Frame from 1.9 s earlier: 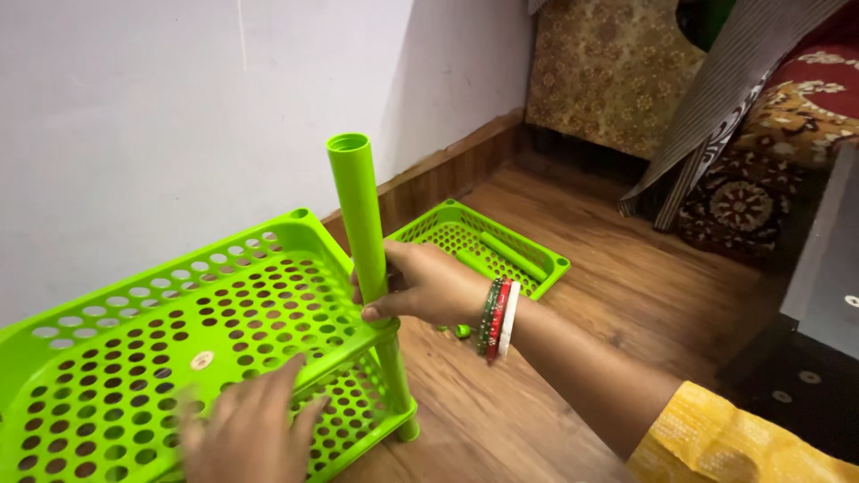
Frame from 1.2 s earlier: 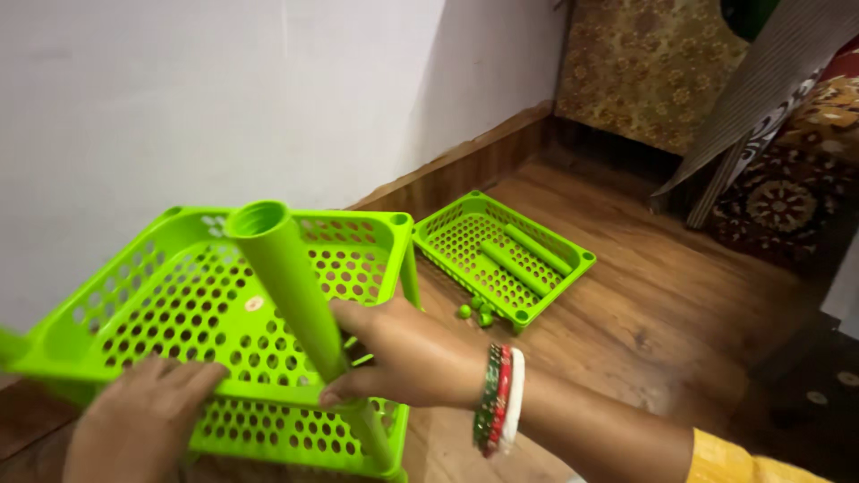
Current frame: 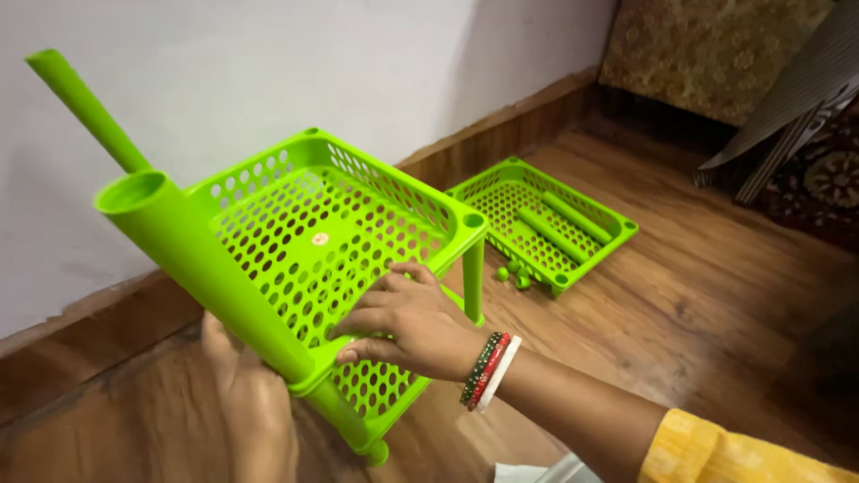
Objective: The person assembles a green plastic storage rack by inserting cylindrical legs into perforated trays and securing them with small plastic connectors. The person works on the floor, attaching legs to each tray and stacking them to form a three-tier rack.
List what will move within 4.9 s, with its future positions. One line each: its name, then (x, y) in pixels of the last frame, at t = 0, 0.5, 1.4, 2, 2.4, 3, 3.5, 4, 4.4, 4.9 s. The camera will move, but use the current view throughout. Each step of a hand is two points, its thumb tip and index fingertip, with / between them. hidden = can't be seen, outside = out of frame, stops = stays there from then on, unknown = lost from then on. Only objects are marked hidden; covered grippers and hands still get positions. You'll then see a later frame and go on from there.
green plastic tube leg: (208, 279) (208, 279) (208, 279) (141, 281) (137, 290) (143, 288) (143, 280) (145, 280) (131, 290) (147, 289)
left hand: (255, 330)/(227, 304) (266, 338)/(290, 316) (140, 332)/(137, 316) (220, 298)/(227, 305) (224, 310)/(219, 332) (251, 300)/(241, 325) (217, 271)/(217, 295) (235, 272)/(189, 279) (240, 305)/(223, 329) (231, 306)/(223, 326)
right hand: (343, 369)/(340, 338) (318, 431)/(313, 331) (279, 392)/(305, 342) (273, 402)/(306, 351) (273, 408)/(309, 356) (278, 403)/(315, 354) (275, 408)/(307, 353) (296, 393)/(309, 348) (279, 409)/(312, 353) (280, 405)/(313, 351)

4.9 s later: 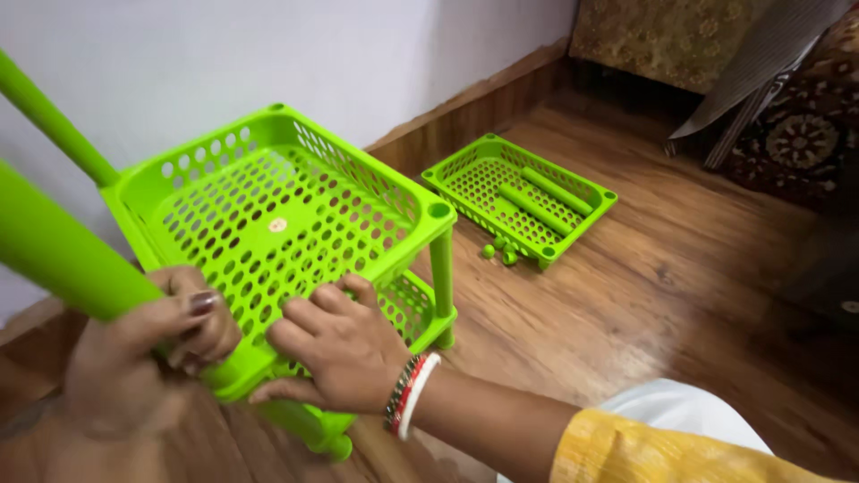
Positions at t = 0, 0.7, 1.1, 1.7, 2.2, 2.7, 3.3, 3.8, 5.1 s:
green plastic tube leg: (87, 275) (94, 265) (111, 275) (112, 272) (116, 271) (132, 280) (105, 264) (102, 248) (113, 240)
left hand: (195, 297)/(188, 320) (203, 287)/(191, 317) (192, 265)/(193, 290) (187, 251)/(189, 277) (173, 248)/(150, 242) (186, 259)/(176, 268) (202, 265)/(196, 281) (216, 268)/(212, 277) (204, 240)/(198, 259)
right hand: (260, 401)/(291, 342) (251, 398)/(286, 338) (260, 388)/(264, 332) (264, 383)/(272, 329) (269, 373)/(271, 326) (265, 376)/(269, 325) (262, 390)/(275, 333) (262, 383)/(274, 330) (260, 375)/(270, 320)

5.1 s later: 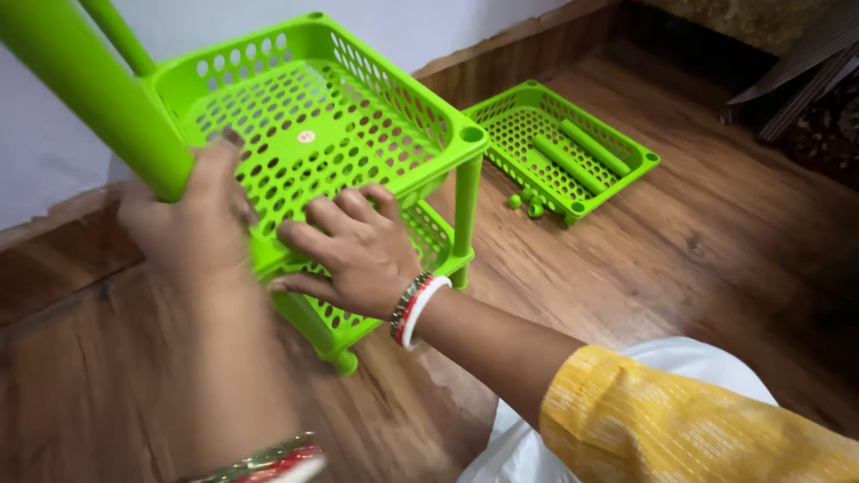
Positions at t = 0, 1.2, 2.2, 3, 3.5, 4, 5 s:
green plastic tube leg: (127, 123) (145, 127) (164, 125) (140, 120) (137, 114) (129, 113) (113, 118)
left hand: (223, 136)/(216, 157) (244, 158)/(223, 161) (236, 148)/(242, 163) (237, 162)/(224, 169) (228, 149)/(229, 160) (209, 137)/(192, 133) (214, 151)/(212, 160)

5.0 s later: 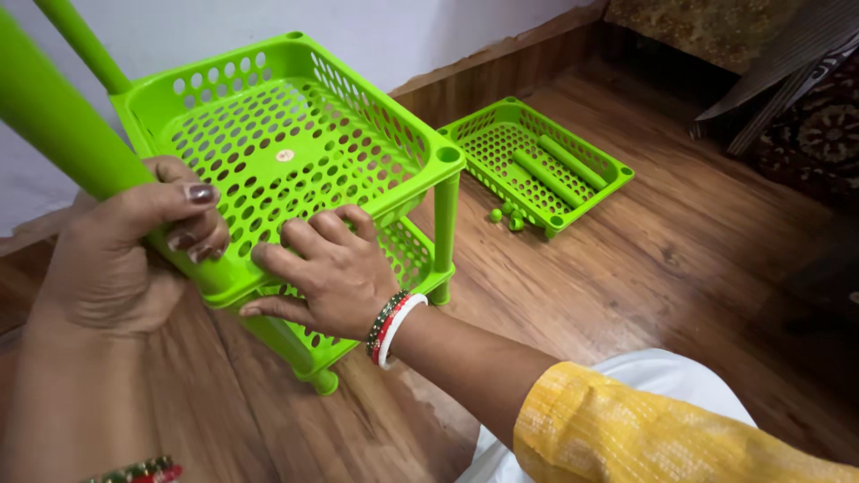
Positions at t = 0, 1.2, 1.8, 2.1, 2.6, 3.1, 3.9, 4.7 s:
green plastic tube leg: (87, 154) (61, 146) (71, 140) (53, 147) (70, 147) (74, 148) (69, 136) (61, 159)
left hand: (191, 183)/(190, 192) (157, 153)/(161, 167) (190, 171)/(177, 187) (172, 183)/(157, 192) outside (44, 254)/(37, 199) (261, 292)/(216, 247) (256, 285)/(225, 245)
right hand: (245, 314)/(264, 258) (245, 325)/(265, 270) (245, 319)/(267, 262) (230, 330)/(249, 261) (71, 254)/(88, 254) (62, 242)/(55, 221) outside/(33, 171) outside

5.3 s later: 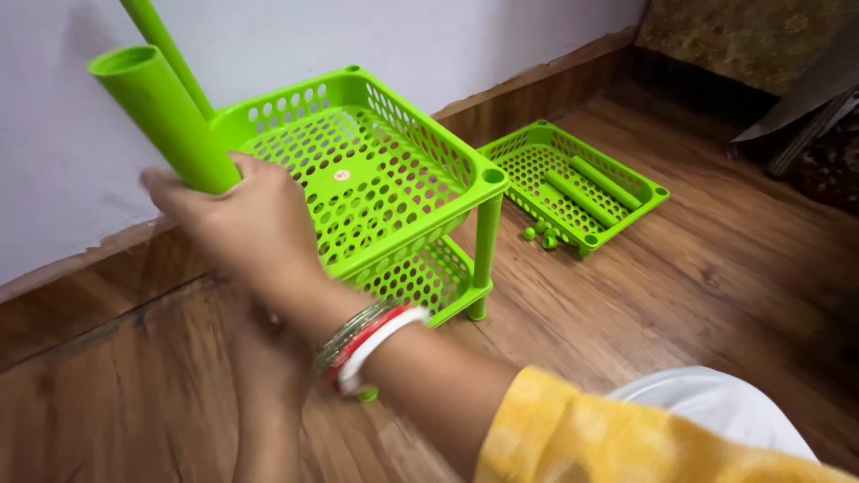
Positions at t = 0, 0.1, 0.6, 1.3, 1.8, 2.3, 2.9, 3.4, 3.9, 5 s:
green two-tier plastic rack: (349, 215) (346, 213) (347, 215) (342, 214) (341, 211) (344, 212) (324, 216) stops
green plastic tube leg: (199, 161) (204, 166) (207, 170) (199, 171) (197, 168) (196, 158) (233, 204) stops
green plastic tube leg: (581, 199) (581, 199) (581, 199) (581, 199) (581, 199) (581, 199) (581, 199) (581, 199) (585, 191) (618, 125)
left hand: (310, 289)/(281, 254) (314, 289)/(285, 254) (308, 287)/(276, 251) (303, 285)/(264, 254) (293, 281)/(247, 264) (274, 267)/(272, 262) (453, 257)/(411, 226) (618, 205)/(579, 181) (585, 181)/(561, 153) (615, 182)/(620, 142)
right hand: (144, 174)/(182, 199) (138, 220)/(187, 234) (159, 186)/(206, 219) (165, 196)/(198, 205) (264, 276)/(253, 230) (244, 267)/(274, 221) (448, 260)/(438, 242) (632, 209)/(622, 217) (613, 213)/(615, 210) (599, 183)/(580, 173)

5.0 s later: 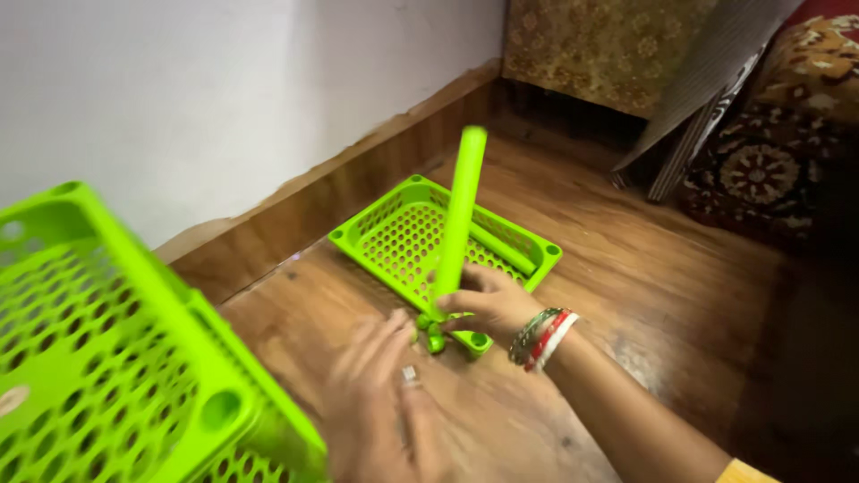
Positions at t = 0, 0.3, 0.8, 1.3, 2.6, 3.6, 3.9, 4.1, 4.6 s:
green two-tier plastic rack: (101, 369) (101, 369) (97, 384) (98, 385) (203, 374) (208, 386) (194, 391) (192, 388) (200, 389)
green plastic tube leg: (459, 221) (308, 225) (164, 250) (83, 332) outside outside outside outside outside
left hand: (406, 368)/(396, 319) (234, 420)/(170, 387) (216, 435)/(178, 407) outside/(131, 454) outside outside outside outside outside
right hand: (442, 303)/(430, 280) (252, 390)/(238, 313) (180, 419)/(195, 342) outside/(129, 415) outside outside outside outside outside

